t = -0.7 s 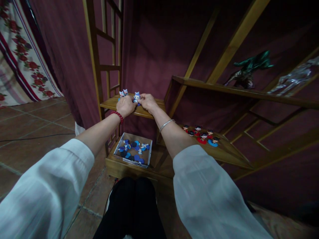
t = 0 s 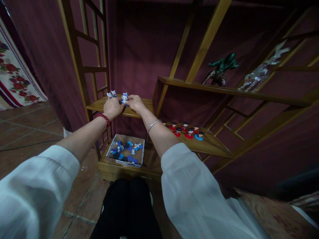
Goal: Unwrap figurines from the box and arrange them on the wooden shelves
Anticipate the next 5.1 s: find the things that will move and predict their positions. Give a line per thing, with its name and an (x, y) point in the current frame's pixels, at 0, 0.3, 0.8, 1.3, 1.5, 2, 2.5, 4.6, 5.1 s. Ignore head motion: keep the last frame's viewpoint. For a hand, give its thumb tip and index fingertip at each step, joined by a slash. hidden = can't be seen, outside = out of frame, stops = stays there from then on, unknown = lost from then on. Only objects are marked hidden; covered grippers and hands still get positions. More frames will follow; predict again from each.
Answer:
left hand: (125, 104)/(122, 103) (122, 103)/(120, 101) (117, 105)/(121, 103) (117, 115)/(124, 114) (119, 120)/(125, 119) (123, 141)/(127, 141) (124, 162)/(126, 160) (124, 159)/(124, 163) (124, 159)/(124, 162)
right hand: (125, 103)/(125, 101) (128, 102)/(127, 100) (129, 103)/(128, 101) (127, 108)/(124, 106) (128, 115)/(123, 112) (128, 140)/(124, 138) (130, 159)/(127, 156) (126, 157)/(125, 160) (129, 159)/(126, 157)

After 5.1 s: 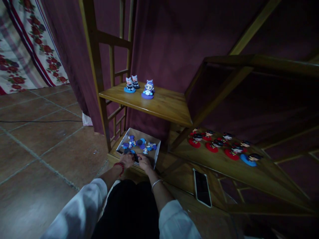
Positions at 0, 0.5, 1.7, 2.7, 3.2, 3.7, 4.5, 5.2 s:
left hand: (135, 158)/(134, 161) (131, 156)/(134, 155) (132, 155)/(134, 157) (132, 157)/(134, 156) (132, 156)/(134, 156) (132, 156)/(134, 156) (132, 156)/(134, 156) (133, 153)/(135, 154)
right hand: (140, 159)/(137, 155) (140, 158)/(137, 155) (144, 160)/(141, 155) (146, 152)/(146, 153) (144, 154)/(144, 153) (144, 154)/(144, 153) (148, 154)/(148, 152) (144, 149)/(143, 144)

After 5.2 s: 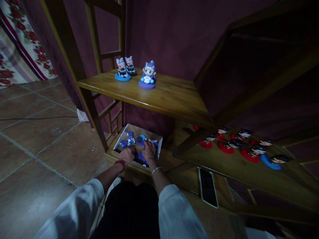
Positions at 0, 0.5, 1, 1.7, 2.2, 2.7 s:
small white and purple figurine: hidden hidden (146, 149) (143, 152) (143, 154) (143, 157)
left hand: (132, 152)/(135, 153) (135, 153)/(136, 153) (135, 153)/(137, 152) (140, 151)/(141, 148) (140, 153)/(142, 147) unknown
right hand: (145, 147)/(143, 141) (146, 148)/(145, 144) (146, 150)/(145, 147) (145, 153)/(144, 147) (144, 154)/(144, 149) (143, 156)/(144, 151)

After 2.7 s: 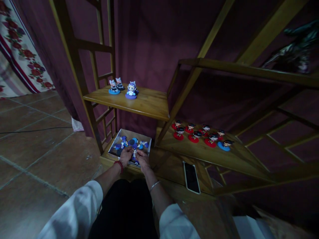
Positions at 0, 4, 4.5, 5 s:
small white and purple figurine: (135, 153) (128, 150) stops
round blue figurine base: (134, 141) (134, 141) (135, 143) (135, 150)
right hand: (135, 153)/(135, 150) (133, 143)/(134, 139) (136, 144)/(135, 142) (137, 151)/(137, 148)

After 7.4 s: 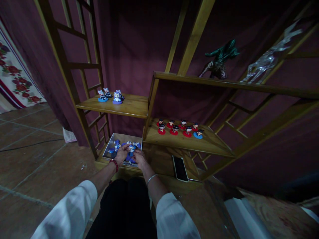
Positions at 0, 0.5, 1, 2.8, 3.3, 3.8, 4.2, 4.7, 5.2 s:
right hand: (132, 152)/(132, 151) (131, 152)/(132, 147) stops

